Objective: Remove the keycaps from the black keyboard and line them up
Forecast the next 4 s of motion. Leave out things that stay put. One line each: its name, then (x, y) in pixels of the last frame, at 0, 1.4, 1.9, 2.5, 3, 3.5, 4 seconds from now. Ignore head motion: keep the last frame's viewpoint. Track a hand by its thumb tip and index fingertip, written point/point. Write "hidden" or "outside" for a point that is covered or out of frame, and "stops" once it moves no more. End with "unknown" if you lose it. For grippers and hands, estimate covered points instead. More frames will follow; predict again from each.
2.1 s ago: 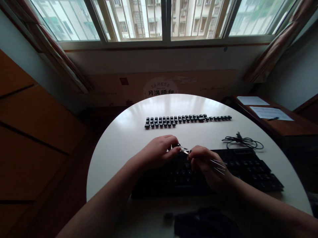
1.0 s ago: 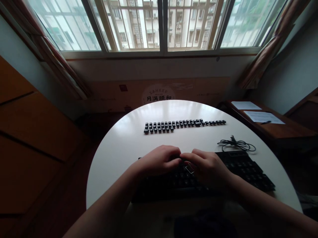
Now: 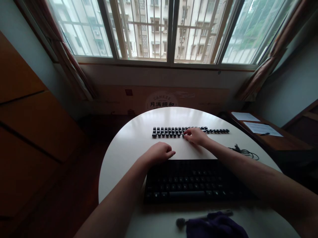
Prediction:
wire keycap puller: hidden (212, 161) (208, 155) (207, 155) (205, 162) (207, 162) (210, 166)
left hand: (176, 154)/(169, 159) (181, 160)/(176, 162) (181, 163)/(177, 161) (181, 163)/(176, 161) (181, 162)/(176, 161) (181, 163)/(176, 161) (191, 158)/(186, 161)
right hand: (185, 136)/(184, 135) (208, 151)/(205, 162) (204, 156)/(202, 162) (203, 156)/(203, 163) (198, 170)/(201, 172) (201, 165)/(202, 169) (205, 169)/(205, 171)

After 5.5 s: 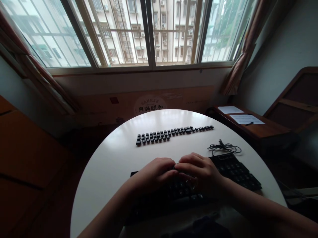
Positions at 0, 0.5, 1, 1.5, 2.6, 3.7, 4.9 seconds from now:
wire keycap puller: (191, 178) hidden hidden hidden (201, 164) (197, 175) (199, 167)
black keycap: hidden (177, 144) (173, 138) stops
left hand: (180, 173)/(176, 178) (160, 151)/(160, 155) (161, 173)/(160, 171) (161, 175)/(160, 170) (165, 170)/(162, 169) (167, 171)/(164, 170) (169, 170)/(166, 166)
right hand: (180, 173)/(176, 169) (179, 147)/(176, 145) (174, 139)/(172, 136) (173, 139)/(172, 137) (195, 165)/(196, 168) (190, 175)/(193, 182) (194, 169)/(197, 175)

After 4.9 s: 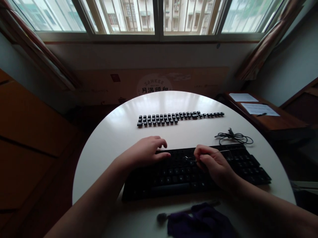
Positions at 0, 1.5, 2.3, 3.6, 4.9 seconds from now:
wire keycap puller: (204, 156) (197, 174) hidden (214, 125) (253, 121)
black keycap: (185, 159) hidden (180, 122) stops
left hand: (170, 155)/(167, 150) (188, 167)/(182, 169) (162, 137)/(156, 144) (164, 142)/(155, 150) (167, 145)/(154, 147)
right hand: (199, 157)/(201, 164) (187, 166)/(182, 161) (182, 123)/(180, 122) (218, 113)/(199, 124) (251, 117)/(234, 122)

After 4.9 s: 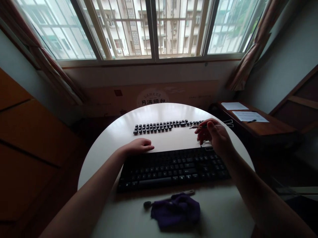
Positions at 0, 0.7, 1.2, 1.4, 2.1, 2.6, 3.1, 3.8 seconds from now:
wire keycap puller: (210, 126) (183, 148) (183, 152) (183, 154) (188, 148) (178, 158) (174, 158) (178, 163)
black keycap: hidden hidden hidden hidden (174, 153) (166, 150) (163, 150) (168, 157)
left hand: (156, 148)/(146, 150) (157, 147)/(149, 154) (157, 150)/(148, 153) (157, 150)/(148, 153) (156, 151)/(148, 153) (167, 156)/(162, 157) (165, 154)/(162, 159) (170, 163)/(167, 167)
right hand: (206, 123)/(200, 127) (177, 151)/(179, 156) (177, 156)/(180, 160) (175, 160)/(179, 161) (183, 149)/(183, 154) (178, 165)/(176, 165) (180, 163)/(175, 164) (173, 162)/(169, 155)

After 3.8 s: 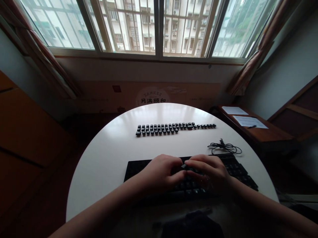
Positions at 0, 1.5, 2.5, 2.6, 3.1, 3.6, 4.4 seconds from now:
wire keycap puller: (197, 175) hidden (216, 146) (210, 154) (210, 160) (206, 162) (209, 168)
black keycap: (183, 166) (180, 130) stops
left hand: (186, 174)/(181, 178) (171, 165)/(165, 166) (171, 164)/(167, 162) (171, 164)/(169, 159) (173, 165)/(171, 161) (173, 165)/(171, 161) (173, 166)/(174, 158)
right hand: (189, 173)/(186, 165) (182, 133)/(180, 130) (221, 135)/(204, 143) (213, 148)/(202, 152) (202, 160)/(202, 165) (199, 162)/(199, 168) (203, 166)/(202, 173)

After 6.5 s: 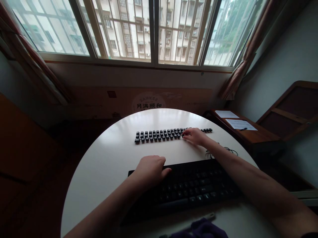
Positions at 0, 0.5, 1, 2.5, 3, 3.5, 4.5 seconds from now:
wire keycap puller: (204, 148) hidden hidden (214, 160) (216, 167) (214, 166) (219, 167)
right hand: (184, 138)/(183, 136) (184, 137)/(181, 135) (184, 137)/(181, 133) (209, 163)/(204, 156) (211, 164)/(210, 168) (207, 161)/(207, 166) (213, 162)/(213, 168)

